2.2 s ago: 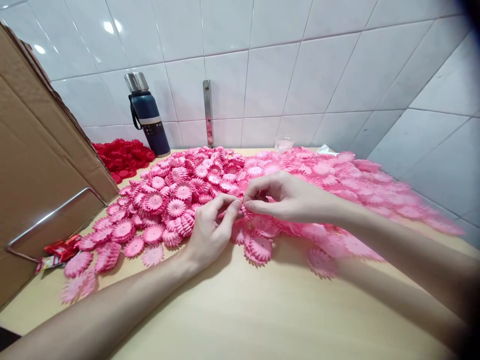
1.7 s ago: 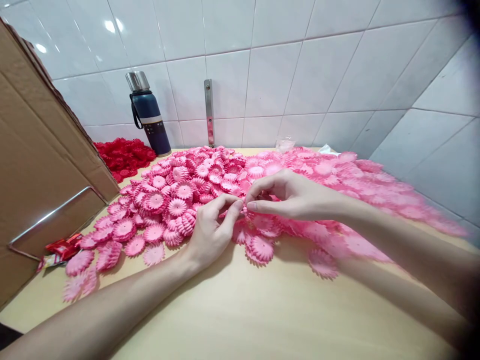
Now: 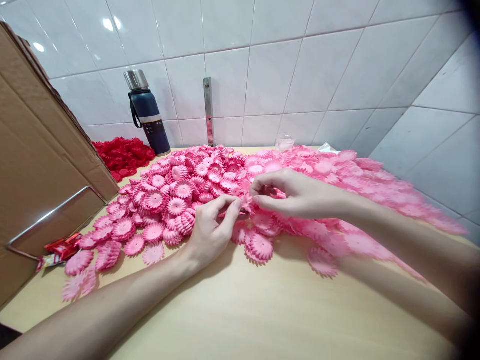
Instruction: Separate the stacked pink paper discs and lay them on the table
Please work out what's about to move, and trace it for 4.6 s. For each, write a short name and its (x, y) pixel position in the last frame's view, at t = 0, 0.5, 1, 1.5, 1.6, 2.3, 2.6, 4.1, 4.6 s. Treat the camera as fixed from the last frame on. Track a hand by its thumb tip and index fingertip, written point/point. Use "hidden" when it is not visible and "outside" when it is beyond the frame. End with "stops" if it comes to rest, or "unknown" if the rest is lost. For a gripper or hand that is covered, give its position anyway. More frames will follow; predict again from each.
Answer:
thin stack of pink paper discs: (242, 208) (240, 208) (241, 200) (238, 199) (239, 199) (239, 205) (240, 211) (243, 194) hidden
left hand: (243, 204)/(248, 211) (241, 202)/(244, 210) (251, 209)/(248, 206) (244, 205)/(244, 220) (245, 204)/(246, 213) (246, 205)/(243, 225) (244, 202)/(241, 220) (241, 204)/(233, 194) (239, 204)/(235, 197)
right hand: (256, 203)/(258, 209) (266, 170)/(266, 173) (247, 200)/(240, 194) (249, 209)/(237, 194) (248, 206)/(238, 194) (245, 219)/(237, 207) (256, 188)/(257, 186) (252, 201)/(249, 202) (273, 257)/(260, 241)

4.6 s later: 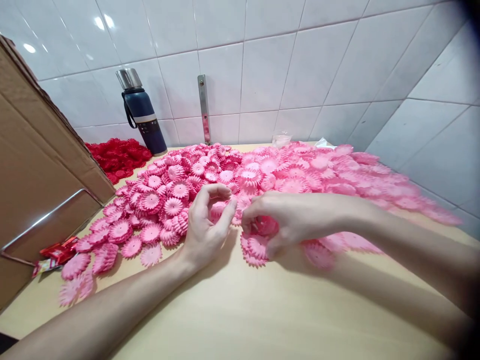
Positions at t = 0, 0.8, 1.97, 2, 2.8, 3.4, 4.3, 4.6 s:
thick stack of pink paper discs: (257, 246) (243, 202) (248, 199) (251, 200) (245, 205) stops
left hand: (235, 202)/(230, 195) (241, 209)/(236, 197) (245, 206)/(247, 206) (247, 208)/(248, 206) (248, 216)/(247, 198) (246, 211)/(246, 204) (239, 212)/(244, 198) (246, 215)/(250, 194)
right hand: (270, 254)/(256, 239) (250, 213)/(245, 204) (252, 200)/(238, 190) (252, 199)/(238, 189) (250, 197)/(246, 195) (246, 193)/(256, 197) (267, 197)/(253, 204) (258, 191)/(257, 195)

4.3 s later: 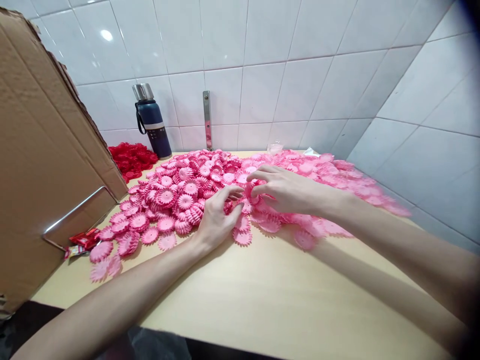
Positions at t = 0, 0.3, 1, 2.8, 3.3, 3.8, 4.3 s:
left hand: (242, 205)/(247, 193) (249, 207)/(251, 189) (246, 202)/(240, 184) (254, 211)/(253, 193) (255, 212)/(254, 193) (251, 209)/(253, 189) (250, 208)/(249, 188)
right hand: (265, 193)/(253, 200) (258, 188)/(257, 192) outside/(179, 289) outside (442, 183)/(436, 186) (413, 162)/(411, 162) (267, 320)/(250, 305)

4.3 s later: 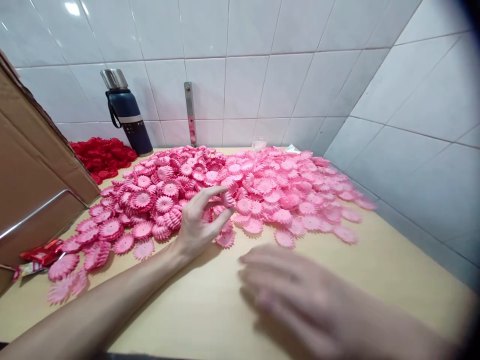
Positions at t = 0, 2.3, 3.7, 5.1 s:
thick stack of pink paper discs: (228, 199) (236, 206) (232, 203) (247, 215)
left hand: (232, 211)/(230, 190) (242, 218)/(239, 201) (234, 213)/(234, 193) (243, 224)/(244, 208)

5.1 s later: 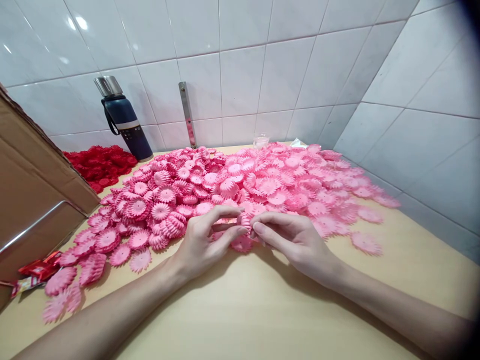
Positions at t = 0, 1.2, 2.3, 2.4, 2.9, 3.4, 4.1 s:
left hand: (243, 231)/(243, 213) (239, 230)/(240, 237) (247, 237)/(246, 232) (245, 233)/(246, 230) stops
right hand: (253, 228)/(248, 236) (263, 221)/(261, 231) (253, 234)/(246, 239) (253, 233)/(247, 240) (254, 233)/(251, 245) stops

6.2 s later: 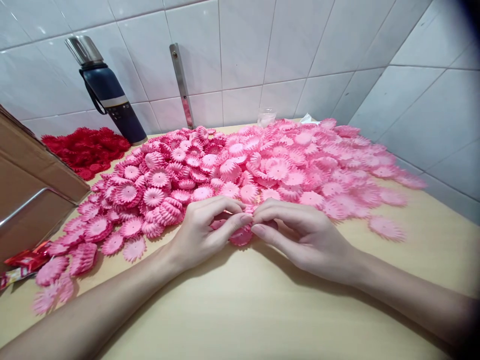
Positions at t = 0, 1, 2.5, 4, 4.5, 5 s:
thick stack of pink paper discs: (249, 214) (249, 214) (239, 209) (249, 215) stops
left hand: (249, 218)/(247, 223) (248, 218)/(246, 223) (231, 207)/(236, 207) (245, 214)/(248, 220) (247, 221)/(250, 221) (245, 218)/(247, 217)
right hand: (256, 229)/(253, 239) (256, 231)/(253, 238) (272, 209)/(271, 214) (260, 220)/(254, 228) (260, 217)/(256, 224) (256, 222)/(252, 224)

